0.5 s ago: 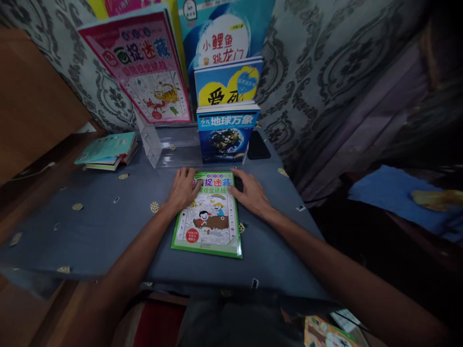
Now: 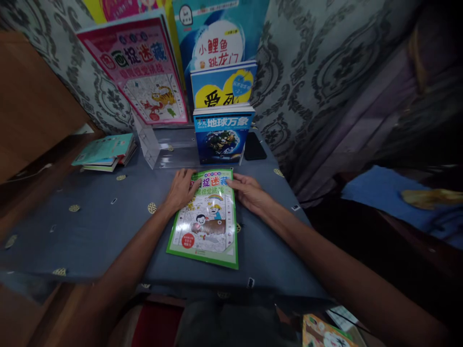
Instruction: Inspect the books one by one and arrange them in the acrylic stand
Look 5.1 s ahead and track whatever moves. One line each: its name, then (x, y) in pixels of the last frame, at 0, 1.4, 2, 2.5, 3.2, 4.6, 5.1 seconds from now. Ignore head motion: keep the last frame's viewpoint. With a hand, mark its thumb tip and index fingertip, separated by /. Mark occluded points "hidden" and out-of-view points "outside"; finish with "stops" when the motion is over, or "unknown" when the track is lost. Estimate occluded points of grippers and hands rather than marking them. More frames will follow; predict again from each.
green picture puzzle book: (206, 215) (208, 218) (206, 218) (206, 218) (206, 219) (205, 220) (199, 224)
left hand: (199, 180)/(197, 174) (219, 185)/(226, 180) (213, 189)/(225, 187) (208, 195)/(223, 194) (208, 195)/(222, 195) (214, 194)/(223, 190) (240, 215)/(229, 201)
right hand: (221, 182)/(221, 177) (236, 182)/(226, 173) (235, 183)/(226, 176) (230, 185)/(223, 183) (218, 194)/(214, 193) (235, 185)/(225, 181) (238, 182)/(231, 180)

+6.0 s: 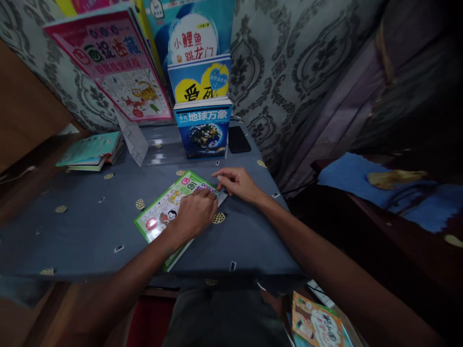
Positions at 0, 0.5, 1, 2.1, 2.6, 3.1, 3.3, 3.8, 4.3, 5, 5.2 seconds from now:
green picture puzzle book: (179, 214) (181, 215) (187, 212) (190, 206) (189, 206) (190, 206) (190, 206) (188, 206) (184, 200) (184, 184) (182, 186)
left hand: (216, 199)/(213, 202) (201, 214)/(205, 207) (169, 212)/(172, 205) (180, 190)/(182, 182) (180, 190)/(182, 182) (176, 189)/(177, 182) (172, 187)/(174, 179) (165, 182)/(166, 174) (168, 183)/(171, 172) (170, 168)/(172, 160) (165, 169)/(166, 163)
right hand: (216, 179)/(208, 178) (221, 189)/(212, 186) (212, 195)/(207, 194) (200, 231)/(194, 203) (204, 249)/(194, 223) (202, 250)/(195, 223) (202, 240)/(194, 220) (202, 231)/(193, 217) (198, 211)/(196, 191) (199, 180)/(201, 176) (209, 173)/(211, 170)

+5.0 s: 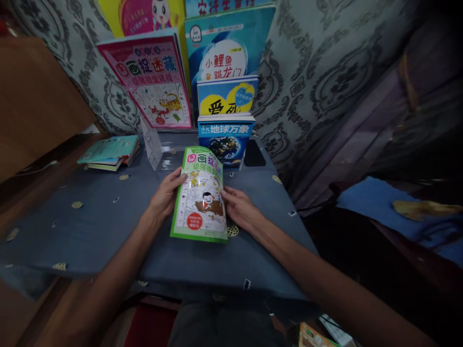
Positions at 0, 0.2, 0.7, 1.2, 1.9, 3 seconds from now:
green picture puzzle book: (200, 193) (197, 195) (193, 206) (189, 203) (192, 204) (199, 202)
left hand: (190, 177)/(191, 168) (182, 176)/(183, 170) (196, 188)/(194, 185) (211, 203)/(207, 207) (211, 206)/(207, 216) (207, 242)/(212, 236)
right hand: (216, 190)/(218, 186) (226, 185)/(227, 182) (220, 191)/(218, 195) (224, 185)/(221, 188) (226, 181)/(223, 185) (226, 185)/(221, 182)

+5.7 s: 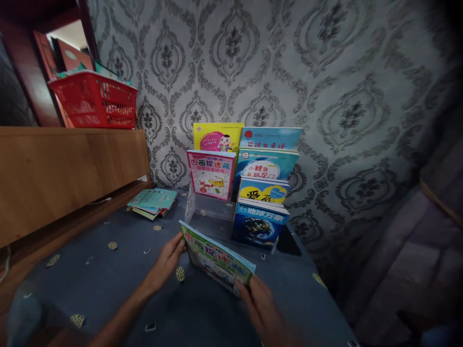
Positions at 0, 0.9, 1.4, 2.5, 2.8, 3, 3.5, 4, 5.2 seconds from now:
green picture puzzle book: (215, 260) (201, 209) (205, 174) (213, 170) stops
left hand: (189, 241)/(195, 236) (184, 202)/(183, 189) (188, 171)/(188, 171) (194, 171)/(193, 171) stops
right hand: (238, 288)/(231, 270) (225, 210)/(214, 206) (228, 183)/(220, 176) (228, 181)/(226, 165) (226, 183)/(222, 174) (221, 183)/(222, 173) (219, 185)/(221, 174) (219, 188)/(219, 178) (215, 195)/(211, 187)

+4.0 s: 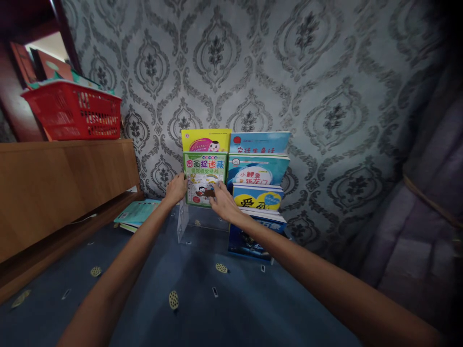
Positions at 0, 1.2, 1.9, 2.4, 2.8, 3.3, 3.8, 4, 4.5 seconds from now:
teal paperback book: (135, 212) (135, 212) (135, 212) (135, 212) (140, 215) (141, 234) (145, 288) (164, 301) (225, 335)
left hand: (186, 180)/(185, 180) (186, 180)/(186, 180) (185, 184)/(184, 180) (159, 223)/(152, 213) (154, 222)/(151, 218) (142, 252)/(144, 242) (149, 315)/(152, 301) (176, 326)/(176, 322) outside
right hand: (210, 197)/(210, 186) (207, 206)/(202, 197) (205, 218)/(202, 206) (212, 312)/(202, 297) (213, 311)/(203, 302) (212, 312)/(202, 303) (213, 303)/(203, 296) (214, 303)/(202, 292) (214, 307)/(211, 284)

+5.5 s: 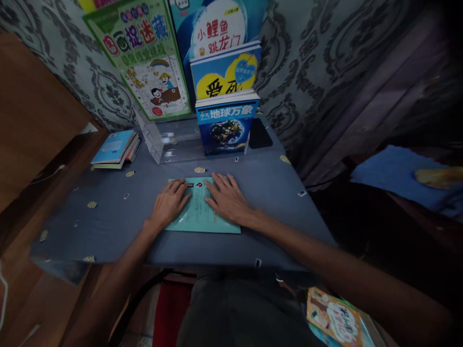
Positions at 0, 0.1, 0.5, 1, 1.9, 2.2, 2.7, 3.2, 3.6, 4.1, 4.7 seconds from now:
teal paperback book: (201, 204) (202, 207) (211, 220) (214, 215) (207, 218) (203, 217) (207, 217) (211, 218) (209, 221) (210, 215) (205, 206)
left hand: (191, 194)/(190, 185) (195, 202)/(193, 188) (208, 252)/(212, 216) (207, 244)/(208, 227) unknown
right hand: (204, 197)/(203, 182) (205, 198)/(203, 182) (214, 210)/(211, 192) (217, 211)/(213, 193) (160, 253)/(153, 250) (163, 230)/(158, 217) (172, 216)/(166, 199) (208, 208)/(202, 187) (212, 219)/(208, 195) (216, 202)/(214, 186) (233, 177)/(223, 191)

